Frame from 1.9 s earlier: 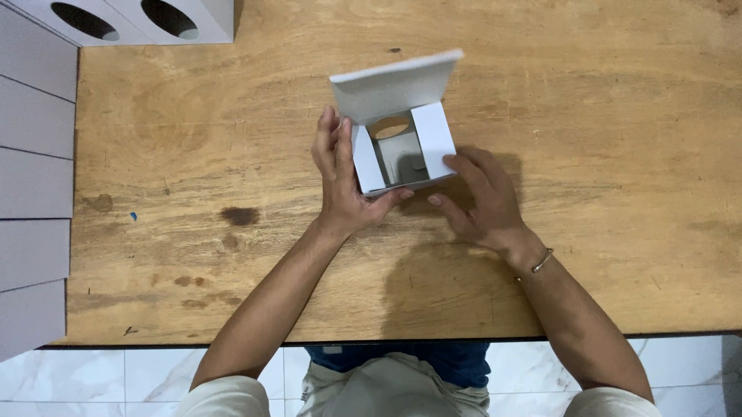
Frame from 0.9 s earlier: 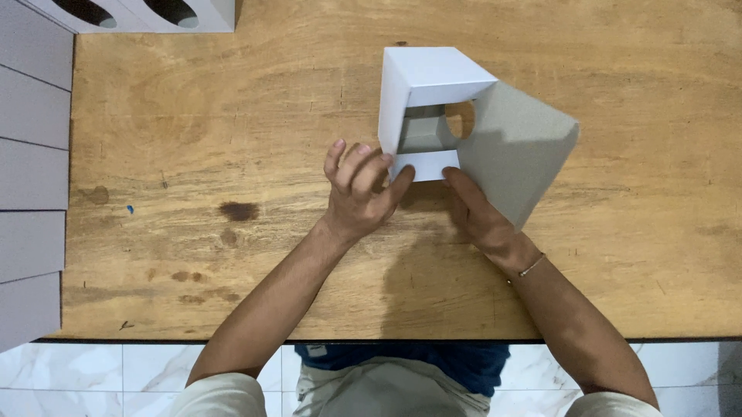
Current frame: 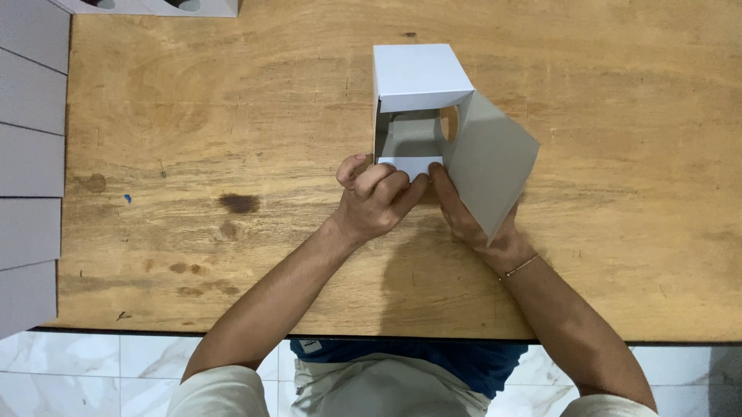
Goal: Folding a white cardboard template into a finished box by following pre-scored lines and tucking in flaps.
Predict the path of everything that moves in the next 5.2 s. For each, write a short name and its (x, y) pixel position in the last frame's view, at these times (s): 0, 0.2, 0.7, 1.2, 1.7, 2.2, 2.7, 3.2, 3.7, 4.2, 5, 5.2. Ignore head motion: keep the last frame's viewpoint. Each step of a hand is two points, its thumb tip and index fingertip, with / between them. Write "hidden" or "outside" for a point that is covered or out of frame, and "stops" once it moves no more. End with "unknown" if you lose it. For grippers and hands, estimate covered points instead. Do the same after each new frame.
white cardboard box with oval window: (420, 116) (418, 119) (418, 120) (411, 116) (406, 120) (412, 120) (417, 118) (427, 116) (433, 113) (441, 115) (454, 111) (461, 111)
right hand: (449, 177)/(450, 158) (449, 177)/(452, 157) (450, 177)/(452, 158) (447, 181)/(447, 163) (448, 182)/(448, 166) (448, 180)/(446, 165) (446, 186)/(444, 172) (444, 185)/(439, 173) (440, 183)/(435, 173) (438, 183)/(431, 174) (441, 182)/(435, 188) (442, 179)/(436, 183)

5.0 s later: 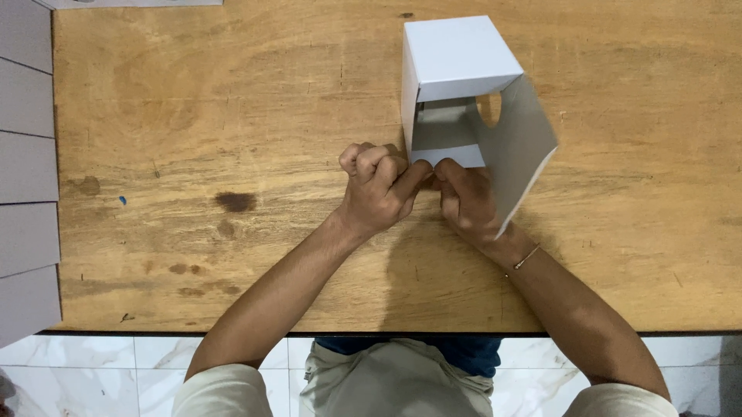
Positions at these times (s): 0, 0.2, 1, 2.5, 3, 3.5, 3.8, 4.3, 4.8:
white cardboard box with oval window: (457, 97) (465, 97) (463, 104) (434, 149) (453, 189) (451, 192) (457, 200) (461, 206) (446, 187)
left hand: (424, 163)/(420, 175) (419, 164)/(419, 175) (421, 170)/(420, 176) (411, 251)/(386, 190) (362, 159)/(374, 109) (391, 184)/(379, 110) (381, 200)/(410, 149) (447, 267)/(427, 177) (443, 217)/(439, 197)
right hand: (445, 172)/(439, 178) (445, 169)/(439, 174) (444, 176)/(437, 189) (462, 189)/(460, 195) (496, 165)/(492, 190) (605, 179)/(561, 132) (593, 201)/(498, 159) (507, 248)/(517, 176) (468, 225)/(469, 208)

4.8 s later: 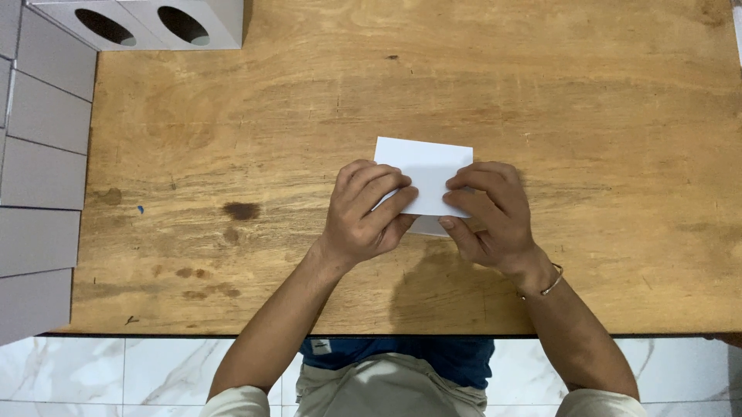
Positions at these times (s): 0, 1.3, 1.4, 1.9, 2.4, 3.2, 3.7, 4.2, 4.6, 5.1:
white cardboard box with oval window: (424, 185) (425, 184) (426, 187) (410, 183) (406, 173) (392, 180) (397, 177) (400, 178) (405, 181) (413, 181)
left hand: (422, 211)/(418, 194) (406, 201)/(397, 189) (404, 202)/(401, 196) (397, 191)/(400, 194) (393, 186)/(398, 187) (414, 205)/(422, 212) stops
right hand: (442, 215)/(443, 201) (448, 199)/(461, 201) (451, 202)/(464, 207) (444, 202)/(442, 212) (453, 192)/(451, 197) (433, 202)/(432, 213) (435, 202)/(435, 213) (433, 206)/(435, 214) stops

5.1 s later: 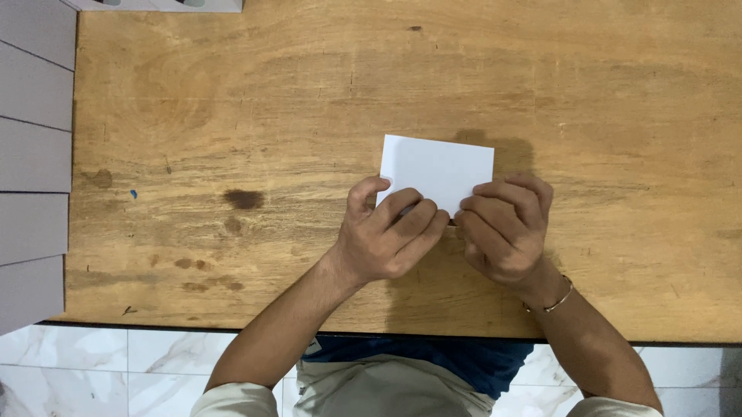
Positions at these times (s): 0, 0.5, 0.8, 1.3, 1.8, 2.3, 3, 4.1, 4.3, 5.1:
white cardboard box with oval window: (436, 180) (440, 179) (442, 179) (448, 180) (449, 180) (457, 182) (459, 179) (467, 175) (477, 169) (482, 177)
left hand: (441, 207)/(442, 218) (432, 202)/(437, 215) (436, 206)/(441, 217) (436, 206)/(439, 218) (435, 204)/(437, 216) (437, 203)/(438, 217) (436, 202)/(433, 214) (434, 201)/(429, 215) (408, 187)/(421, 203) (427, 204)/(439, 217)
right hand: (463, 207)/(461, 222) (455, 208)/(455, 217) (460, 206)/(456, 219) (458, 206)/(458, 222) (455, 215)/(454, 220) (464, 212)/(458, 221) (464, 204)/(458, 219) (465, 198)/(460, 216) (493, 211)/(472, 210) (475, 215)/(454, 222)

